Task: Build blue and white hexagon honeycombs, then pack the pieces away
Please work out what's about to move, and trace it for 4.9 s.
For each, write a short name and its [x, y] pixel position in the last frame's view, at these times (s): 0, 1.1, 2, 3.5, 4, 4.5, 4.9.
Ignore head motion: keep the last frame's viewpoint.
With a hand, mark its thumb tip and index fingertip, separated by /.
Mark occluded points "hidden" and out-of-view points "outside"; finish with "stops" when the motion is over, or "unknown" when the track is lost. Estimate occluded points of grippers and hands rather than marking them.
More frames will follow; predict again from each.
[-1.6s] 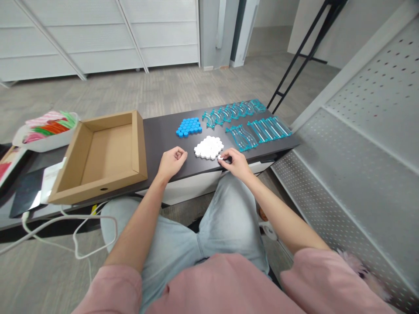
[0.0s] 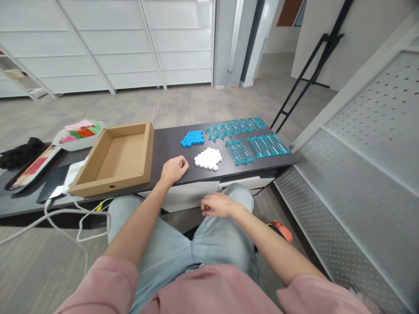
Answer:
left hand: [186, 164]/[185, 166] [186, 162]/[185, 166] [185, 163]/[184, 165] [221, 168]/[220, 153] [214, 167]/[212, 154] [220, 167]/[221, 153] [221, 169]/[225, 153]

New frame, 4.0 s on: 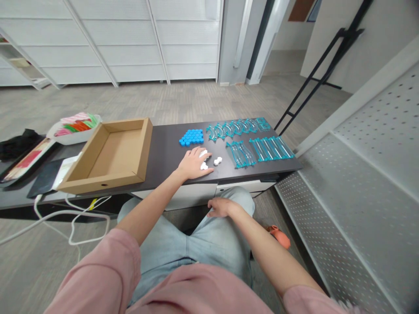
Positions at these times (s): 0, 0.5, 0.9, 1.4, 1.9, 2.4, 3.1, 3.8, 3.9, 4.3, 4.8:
bunch of white hexagon pieces: [206, 160] [214, 159] [215, 159] [210, 157] [210, 157] [204, 158] [206, 156] [205, 162] stops
left hand: [212, 169]/[211, 154] [219, 168]/[221, 154] [219, 171]/[224, 154] [208, 171]/[201, 146] [201, 171]/[199, 154] [192, 164]/[193, 153] [192, 160]/[193, 150] [210, 169]/[209, 153] [209, 169]/[209, 153] [209, 168]/[207, 150] [203, 167]/[202, 157]

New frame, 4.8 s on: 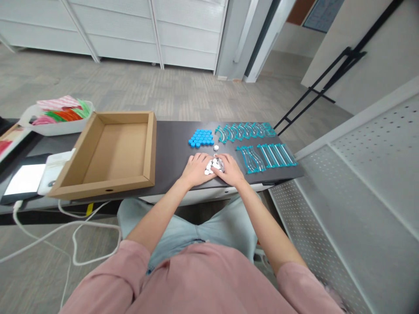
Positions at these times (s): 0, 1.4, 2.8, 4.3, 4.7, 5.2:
bunch of white hexagon pieces: [214, 166] [218, 163] [213, 163] [219, 156] [230, 150] [167, 138]
handful of white hexagon pieces: hidden [199, 158] [106, 157] stops
left hand: [215, 172]/[214, 160] [203, 160]/[201, 157] [190, 180]/[193, 171] [193, 181]/[194, 176] stops
right hand: [213, 168]/[214, 156] [215, 166]/[215, 157] [206, 167]/[207, 158] [213, 158]/[213, 152] [232, 143]/[229, 139] [159, 135]/[158, 129]

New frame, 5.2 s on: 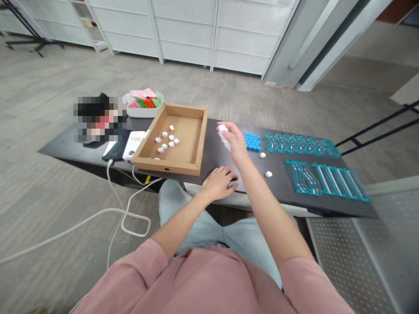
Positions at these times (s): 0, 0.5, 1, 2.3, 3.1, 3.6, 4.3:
bunch of white hexagon pieces: [224, 135] [169, 148] stops
bunch of blue hexagon pieces: [251, 142] [251, 142] [251, 142] [245, 143] [241, 149] [242, 158] [248, 160]
right hand: [221, 132]/[218, 126] [181, 137]/[178, 134] [258, 166]/[269, 157] [239, 146]/[247, 135] [231, 155]/[239, 143] [231, 166]/[238, 147] [257, 147]/[251, 145]

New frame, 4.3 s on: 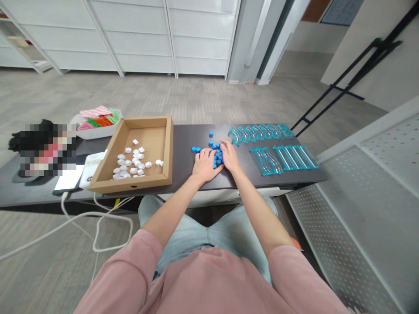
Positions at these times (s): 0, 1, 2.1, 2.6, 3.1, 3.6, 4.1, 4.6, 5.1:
bunch of blue hexagon pieces: [217, 157] [215, 162] [215, 161] [216, 162] [216, 162] [214, 163] [215, 162] [229, 149] [225, 150]
handful of blue hexagon pieces: hidden hidden [206, 166] [170, 141] [142, 161] stops
left hand: [222, 165]/[216, 151] [220, 166]/[214, 156] [209, 166]/[207, 166] [175, 140]/[173, 142] [132, 142]/[133, 145] [120, 147]/[122, 149] [135, 150]/[134, 152] [211, 182]/[212, 183] [212, 182]/[211, 181]
right hand: [221, 143]/[218, 142] [213, 155]/[211, 153] [214, 151]/[213, 152] [213, 152]/[213, 152] [213, 152]/[213, 152] [205, 171]/[205, 158] [207, 163]/[209, 161] [220, 146]/[221, 148] [216, 150]/[218, 150]

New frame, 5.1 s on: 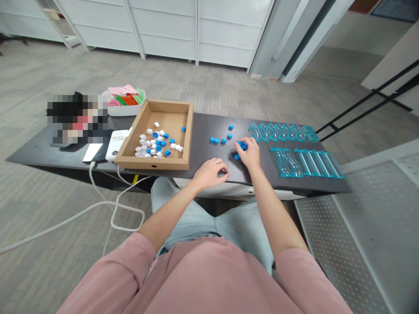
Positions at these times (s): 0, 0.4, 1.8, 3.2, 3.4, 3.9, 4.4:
bunch of blue hexagon pieces: [243, 146] [253, 145] [157, 146] stops
small bunch of blue hexagon pieces: [221, 140] [221, 140] [221, 140] [214, 139] [216, 138] [195, 119] [149, 138]
right hand: [235, 143]/[236, 144] [256, 134]/[254, 137] [176, 125]/[174, 127] [208, 140]/[210, 138] [210, 138]/[213, 138] [187, 107]/[192, 115] [173, 118]/[169, 119]

